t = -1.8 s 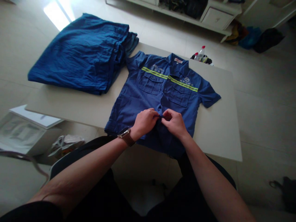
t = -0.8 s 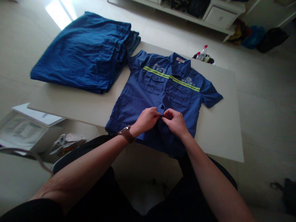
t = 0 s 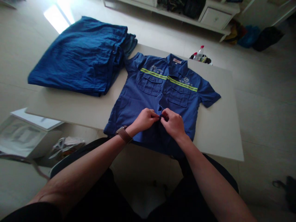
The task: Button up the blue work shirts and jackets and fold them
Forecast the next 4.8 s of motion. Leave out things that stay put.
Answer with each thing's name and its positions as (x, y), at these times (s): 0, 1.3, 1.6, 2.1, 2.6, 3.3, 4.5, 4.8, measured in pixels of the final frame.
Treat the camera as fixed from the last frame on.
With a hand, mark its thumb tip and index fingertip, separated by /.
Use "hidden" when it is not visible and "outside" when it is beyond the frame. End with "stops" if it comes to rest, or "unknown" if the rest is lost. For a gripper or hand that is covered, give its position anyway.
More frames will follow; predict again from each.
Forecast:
blue short-sleeved work shirt with yellow reflective stripe: (162, 98) (162, 100) (162, 99) (162, 102) (162, 106) (160, 109) stops
left hand: (157, 119)/(161, 122) (159, 115)/(160, 115) (161, 115)/(162, 115) (153, 130)/(157, 132) (161, 126)/(156, 125) (157, 120)/(156, 122) (152, 117)/(155, 121) (154, 120)/(158, 122)
right hand: (162, 118)/(161, 117) (160, 112)/(163, 114) (163, 111)/(166, 113) (171, 116)/(176, 114) (163, 118)/(160, 120) (160, 119)/(158, 120) (159, 119)/(157, 119) (164, 114)/(163, 115)

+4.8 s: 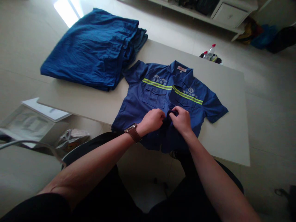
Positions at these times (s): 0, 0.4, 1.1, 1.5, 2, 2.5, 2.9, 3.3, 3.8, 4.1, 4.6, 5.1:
blue short-sleeved work shirt with yellow reflective stripe: (166, 107) (167, 111) (164, 114) (166, 116) (166, 120) (164, 127) (163, 127) (164, 128) (165, 129) (163, 129) (165, 111) (167, 102)
left hand: (161, 119)/(165, 121) (163, 126)/(163, 126) (162, 115)/(163, 116) (164, 117)/(165, 121) (162, 126)/(165, 127) (166, 122)/(163, 119) (161, 116)/(163, 114) (162, 115)/(164, 116) (164, 121)/(164, 119) (157, 131)/(159, 117) (157, 114)/(158, 103) (154, 115)/(156, 101)
right hand: (172, 113)/(171, 114) (180, 113)/(180, 110) (170, 114)/(171, 113) (171, 113)/(170, 114) (176, 112)/(174, 110) (170, 116)/(166, 117) (169, 114)/(167, 116) (167, 114)/(166, 114) (177, 112)/(177, 110) (175, 115)/(174, 115) (177, 117)/(178, 108) (178, 115)/(180, 106)

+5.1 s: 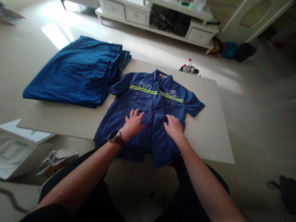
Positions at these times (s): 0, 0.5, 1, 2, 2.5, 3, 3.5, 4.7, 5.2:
blue short-sleeved work shirt with yellow reflective stripe: (153, 112) (154, 109) (155, 110) (158, 94) (156, 94) (156, 94) (157, 94) (156, 95) (155, 95)
left hand: (142, 126)/(143, 113) (140, 135)/(145, 119) (138, 148)/(146, 126) (150, 137)/(150, 135) (151, 139)/(151, 138) (151, 132)/(149, 134) (153, 125)/(149, 124) (154, 124)/(155, 125) (155, 123)/(152, 123)
right hand: (165, 124)/(165, 115) (162, 134)/(164, 118) (161, 140)/(165, 123) (168, 125)/(177, 120) (174, 121)/(172, 114) (170, 122)/(169, 115) (158, 122)/(159, 121) (154, 124)/(155, 122) (154, 125)/(152, 124)

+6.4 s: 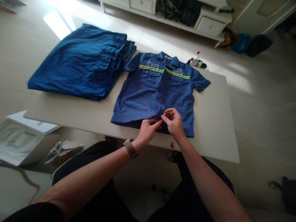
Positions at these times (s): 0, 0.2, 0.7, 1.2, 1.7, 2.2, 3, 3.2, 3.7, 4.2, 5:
blue short-sleeved work shirt with yellow reflective stripe: (160, 90) (161, 90) (160, 90) (162, 94) (164, 95) (165, 96) (165, 99) (165, 99) stops
left hand: (164, 120)/(162, 126) (163, 121)/(161, 125) (160, 124)/(158, 123) (165, 133)/(163, 136) (159, 127)/(160, 128) (162, 123)/(165, 119) (163, 124)/(165, 124) (164, 121)/(165, 121) (161, 119)/(163, 119) (160, 118)/(162, 119) (162, 119)/(161, 115)
right hand: (161, 115)/(165, 113) (163, 115)/(167, 112) (160, 121)/(162, 119) (158, 122)/(163, 118) (169, 123)/(170, 118) (172, 125)/(170, 119) (172, 127)/(167, 122) (171, 126)/(166, 121) (168, 121)/(163, 122) (166, 119)/(165, 122) (165, 118)/(164, 120)

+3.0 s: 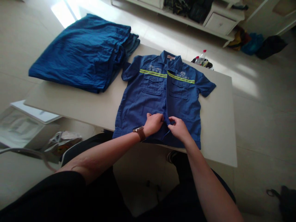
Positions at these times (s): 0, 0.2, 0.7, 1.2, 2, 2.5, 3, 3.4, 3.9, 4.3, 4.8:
blue short-sleeved work shirt with yellow reflective stripe: (165, 96) (164, 96) (162, 95) (162, 95) (162, 96) (161, 96) (161, 97) (162, 103) (163, 104) (161, 106) (162, 106)
left hand: (161, 121)/(163, 121) (161, 118)/(162, 119) (158, 115)/(160, 117) (157, 115)/(160, 116) (160, 116)/(159, 112) (159, 119)/(159, 111) (158, 122)/(159, 115) (159, 132)/(160, 128) (156, 121)/(160, 118) (157, 121)/(159, 121) (156, 117)/(158, 117)
right hand: (169, 125)/(165, 120) (169, 124)/(164, 119) (165, 118)/(161, 119) (163, 116)/(162, 119) (163, 115)/(161, 117) (163, 115)/(164, 117) (163, 118)/(162, 119) (164, 118)/(166, 115) (164, 119)/(163, 118) (161, 122)/(160, 120) (163, 122)/(162, 121)

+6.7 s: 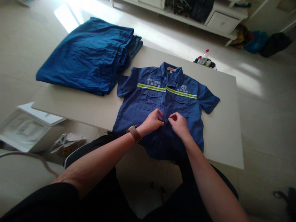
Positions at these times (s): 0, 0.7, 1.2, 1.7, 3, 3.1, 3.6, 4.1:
blue short-sleeved work shirt with yellow reflective stripe: (164, 109) (167, 117) (164, 119) (165, 119) (164, 118) (163, 119) (166, 127) (163, 131)
left hand: (162, 125)/(163, 117) (164, 122)/(167, 119) (160, 122)/(162, 122) (162, 119)/(165, 119) (167, 121)/(166, 118) (165, 124)/(166, 121) (167, 129)/(166, 130) (162, 123)/(161, 120)
right hand: (168, 117)/(170, 117) (170, 121)/(169, 118) (166, 125)/(165, 121) (166, 125)/(166, 120) (168, 115)/(169, 118) (168, 114)/(170, 117) (171, 119)/(170, 115) (168, 123)/(167, 121)

